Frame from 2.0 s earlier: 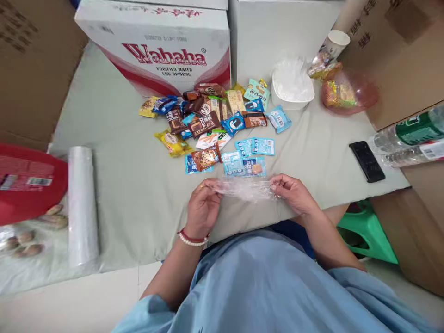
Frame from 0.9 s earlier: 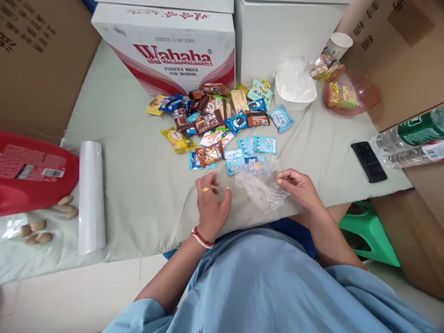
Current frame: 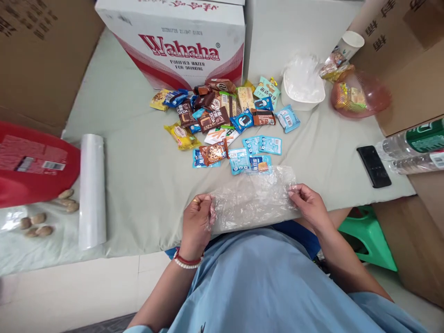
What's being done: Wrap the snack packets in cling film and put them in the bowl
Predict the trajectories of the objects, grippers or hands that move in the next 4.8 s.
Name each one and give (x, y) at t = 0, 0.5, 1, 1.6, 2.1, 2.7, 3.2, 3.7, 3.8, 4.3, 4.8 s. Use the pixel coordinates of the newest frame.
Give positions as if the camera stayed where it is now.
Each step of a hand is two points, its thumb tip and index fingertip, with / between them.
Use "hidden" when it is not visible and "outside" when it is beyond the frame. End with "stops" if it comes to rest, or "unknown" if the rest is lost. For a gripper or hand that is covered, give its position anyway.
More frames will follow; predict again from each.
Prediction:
clear cling film sheet: (253, 198) (242, 202) (237, 200) (237, 193) (235, 199) (244, 191) (243, 201) stops
yellow snack packet with green ends: (230, 105) (230, 105) (230, 105) (230, 105) (230, 105) (230, 105) (230, 105) (230, 105) (230, 105) (241, 91) (232, 190)
left hand: (212, 194)/(210, 200) (210, 200)/(209, 203) (196, 216)/(184, 199) (225, 208)/(229, 199) (203, 202)/(199, 189) (227, 196)/(231, 186) (221, 186)/(211, 169) (219, 186)/(213, 169) (219, 186)/(212, 169) (220, 188)/(212, 169) (213, 186)/(213, 169)
right hand: (289, 191)/(289, 190) (265, 191)/(258, 181) (229, 173)/(231, 170) (207, 138)/(199, 135) (261, 208)/(255, 191) (211, 221)/(202, 207) (254, 119)/(251, 115) (242, 86)/(255, 86) (234, 88)/(247, 88) (231, 87)/(243, 83) (237, 203)/(229, 178)

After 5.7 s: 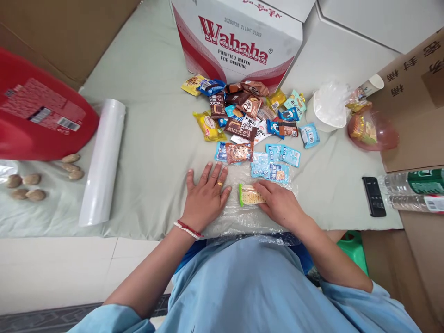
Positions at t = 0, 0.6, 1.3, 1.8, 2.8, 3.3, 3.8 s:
clear cling film sheet: (248, 205) (250, 200) (247, 187) (251, 186) (251, 191) (260, 194) (259, 194)
yellow snack packet with green ends: (253, 194) (258, 194) (258, 194) (262, 192) (254, 194) stops
left hand: (229, 188)/(229, 168) (211, 232)/(235, 222) (207, 159)/(202, 160) (254, 195)/(256, 189) (239, 188)/(230, 173) (260, 207)/(266, 198) (257, 210)/(264, 198)
right hand: (263, 202)/(253, 184) (285, 230)/(276, 222) (292, 181)/(288, 179) (259, 166)/(258, 158) (263, 214)/(252, 213) (274, 198)/(264, 196) (287, 195)/(286, 196)

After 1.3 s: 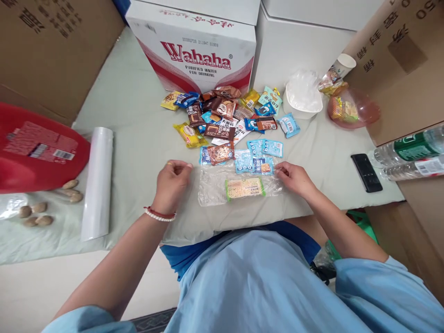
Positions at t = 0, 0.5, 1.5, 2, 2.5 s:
clear cling film sheet: (237, 185) (242, 183) (241, 188) (249, 189) (250, 190)
left hand: (189, 164)/(186, 166) (240, 190)/(243, 185) (224, 186)/(215, 174) (247, 200)/(253, 192) (246, 204)/(253, 192)
right hand: (277, 171)/(275, 170) (243, 162)/(242, 156) (251, 207)/(242, 208) (258, 190)/(249, 189) (274, 185)/(273, 186)

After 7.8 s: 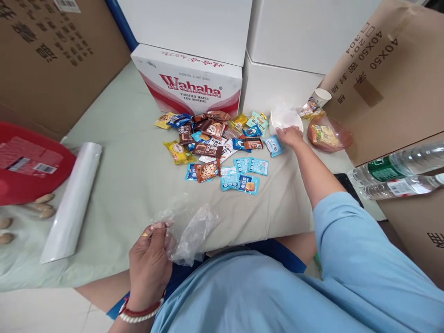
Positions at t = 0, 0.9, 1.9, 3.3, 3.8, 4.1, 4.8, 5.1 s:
clear cling film sheet: (191, 233) (212, 199) (208, 209) (246, 208) (223, 215) (220, 218) (216, 216) (220, 216)
left hand: (170, 218)/(170, 223) (178, 201)/(187, 198) (196, 195)/(201, 200) (217, 198)/(218, 198) (204, 220)/(185, 201) (195, 228)/(179, 208) (209, 239)/(196, 201) (210, 249)/(204, 206)
right hand: (277, 129)/(284, 133) (248, 191)/(251, 190) (215, 197)/(212, 197) (281, 238)/(273, 239) (230, 223)/(222, 210) unknown

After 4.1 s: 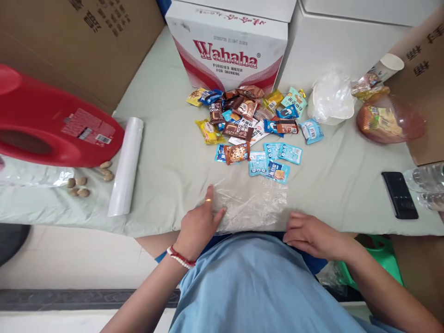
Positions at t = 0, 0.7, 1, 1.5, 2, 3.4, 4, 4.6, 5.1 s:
clear cling film sheet: (250, 203) (250, 202) (252, 202) (254, 200) (240, 201) (244, 196) (238, 200) stops
orange-brown snack packet: (237, 153) (237, 153) (237, 153) (237, 153) (237, 153) (237, 153) (237, 153) (234, 154) (263, 144)
left hand: (222, 207)/(208, 187) (234, 219)/(225, 183) (235, 228)/(232, 188) (231, 232)/(246, 206) (226, 228)/(235, 208) (216, 205)/(218, 196) (228, 191)/(225, 176) (231, 200)/(227, 180) (231, 199)/(228, 180)

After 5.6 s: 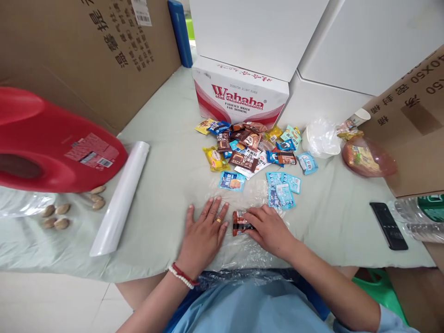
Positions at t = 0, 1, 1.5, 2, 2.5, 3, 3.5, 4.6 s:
clear cling film sheet: (251, 236) (251, 236) (251, 236) (251, 236) (251, 236) (251, 236) (249, 237) (244, 216)
dark brown snack packet: hidden (245, 175) (249, 212) (250, 213) (246, 219) (244, 223) (249, 225) (249, 225)
left hand: (226, 222)/(230, 204) (226, 222)/(230, 203) (226, 222)/(229, 204) (227, 222)/(229, 204) (226, 222)/(229, 204) (226, 222)/(228, 204) (214, 258)/(229, 241) (206, 250)/(218, 240)
right hand: (247, 230)/(243, 216) (258, 170)/(252, 172) (249, 225)/(245, 202) (254, 223)/(246, 205) (250, 229)/(243, 209) (246, 235)/(240, 212) (279, 280)/(267, 263) (274, 201)/(270, 192)

